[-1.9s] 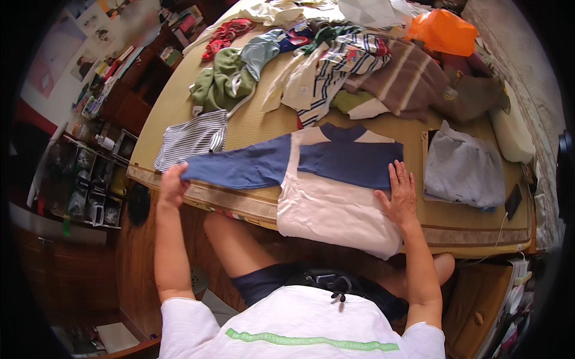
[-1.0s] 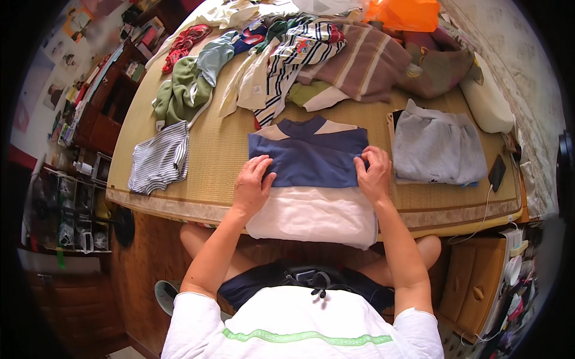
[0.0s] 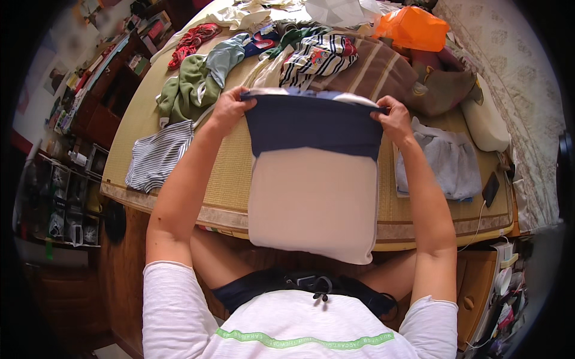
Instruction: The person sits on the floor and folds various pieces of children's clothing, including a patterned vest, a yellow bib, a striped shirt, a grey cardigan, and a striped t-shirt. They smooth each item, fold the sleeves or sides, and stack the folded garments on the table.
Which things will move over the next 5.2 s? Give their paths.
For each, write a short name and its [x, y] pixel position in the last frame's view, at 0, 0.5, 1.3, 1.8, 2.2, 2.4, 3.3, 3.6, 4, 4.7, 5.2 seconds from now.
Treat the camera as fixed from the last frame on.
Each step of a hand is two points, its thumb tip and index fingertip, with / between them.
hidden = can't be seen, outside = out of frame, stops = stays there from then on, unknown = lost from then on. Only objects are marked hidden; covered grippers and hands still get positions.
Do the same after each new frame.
blue and white long-sleeve shirt: [314, 171] [310, 197] [326, 204] [447, 161] [439, 157] stops
striped t-shirt with red trim: [316, 58] [316, 58] [316, 58] [316, 58] [316, 58] [315, 59] [314, 199] [352, 197] [302, 169] [326, 168] [324, 171]
left hand: [257, 104]/[254, 98] [237, 210]/[240, 207] [261, 199]/[254, 200] [401, 149]/[393, 145] [297, 83]/[292, 70] [297, 72]/[296, 71] [271, 229]/[268, 215] [267, 222]/[261, 214] [117, 125]/[109, 103] [268, 217]/[260, 206] [261, 226]/[259, 219]
right hand: [372, 117]/[376, 111] [377, 214]/[375, 215] [375, 203]/[383, 201] [481, 152]/[490, 145] [425, 167]/[440, 151] [427, 166]/[440, 151] [371, 198]/[370, 192] [460, 182]/[465, 178] [554, 180]/[556, 163] [367, 233]/[374, 224] [371, 239]/[374, 236]

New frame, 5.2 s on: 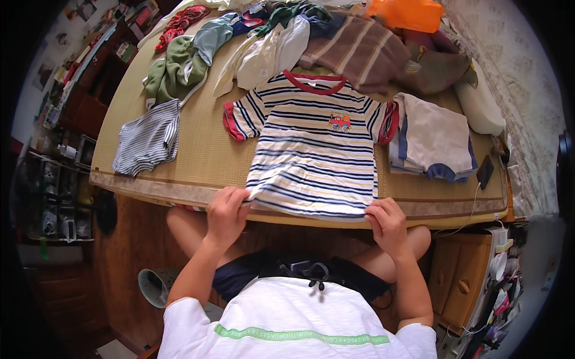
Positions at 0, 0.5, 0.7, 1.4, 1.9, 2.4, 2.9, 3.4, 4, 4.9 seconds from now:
striped t-shirt with red trim: [314, 146] [300, 177] [300, 177] [300, 177] [300, 177] [293, 176] [297, 177] [297, 178] [309, 171] [299, 168]
left hand: [250, 204]/[248, 197] [250, 198]/[252, 188] [282, 180]/[275, 145] [274, 185]/[260, 148] [276, 188]/[264, 157] [348, 174]/[346, 147] [337, 158]/[332, 130] [336, 158]/[330, 130] [348, 143]/[342, 117] [223, 143]/[215, 129]
right hand: [365, 217]/[368, 213] [352, 198]/[355, 184] [335, 179]/[346, 147] [336, 178]/[351, 147] [386, 179]/[393, 179] [371, 183]/[378, 182] [385, 170]/[379, 167] [383, 165]/[381, 157] [398, 124]/[394, 119] [343, 166]/[352, 139]

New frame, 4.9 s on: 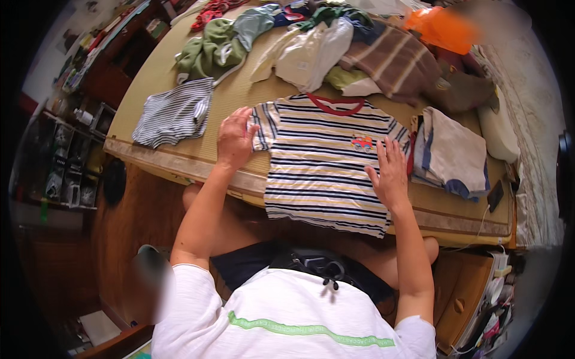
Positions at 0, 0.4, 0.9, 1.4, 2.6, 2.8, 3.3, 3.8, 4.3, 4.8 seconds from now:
left hand: [254, 127]/[248, 112] [241, 125]/[236, 129] [239, 114]/[237, 117] [236, 107]/[238, 108] [230, 112]/[230, 101] [258, 137]/[255, 116] [270, 171]/[260, 137] [280, 160]/[276, 133] [377, 140]/[377, 133] [397, 157]/[398, 152]
right hand: [368, 168]/[380, 143] [281, 144]/[285, 121] [259, 140]/[261, 118] [258, 139]/[258, 117] [256, 141]/[261, 112] [262, 141]/[268, 107] [355, 201]/[373, 173] [394, 198]/[403, 187] [397, 166]/[401, 171] [397, 170]/[402, 170]

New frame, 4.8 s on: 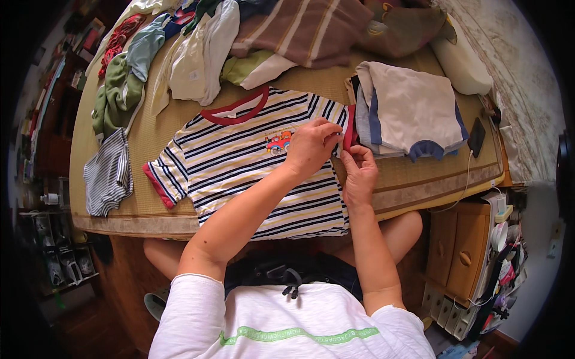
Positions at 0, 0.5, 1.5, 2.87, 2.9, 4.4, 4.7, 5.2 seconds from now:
striped t-shirt with red trim: [261, 163] [261, 165] [257, 169] [240, 175] [241, 175] [247, 155] [245, 156] [238, 157]
left hand: [338, 138]/[338, 131] [326, 136]/[326, 133] [317, 101]/[318, 111] [277, 126]/[272, 98] [276, 123]/[272, 96] [212, 120]/[206, 98] [190, 185]/[182, 176] [186, 211]/[179, 206]
right hand: [344, 150]/[350, 148] [340, 153]/[346, 146] [345, 214]/[352, 207] [296, 240]/[298, 205] [296, 239]/[298, 205] [337, 160]/[340, 156] [336, 180]/[340, 174] [336, 176]/[341, 171]

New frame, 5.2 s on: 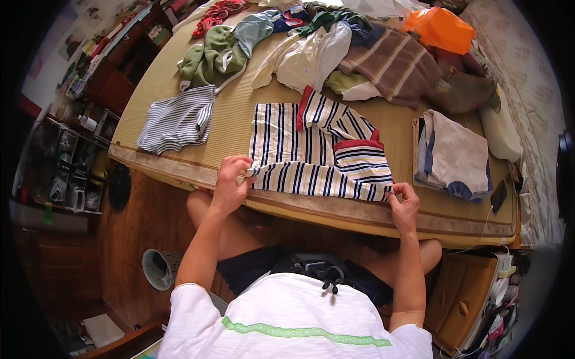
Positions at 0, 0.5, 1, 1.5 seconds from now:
striped t-shirt with red trim: [316, 150] [312, 160] stops
left hand: [251, 180]/[247, 172] [238, 202]/[232, 183] [289, 206]/[280, 175] [287, 156]/[285, 144]
right hand: [386, 192]/[391, 189] [387, 205]/[391, 196] [343, 189]/[350, 163] [338, 115]/[340, 108]

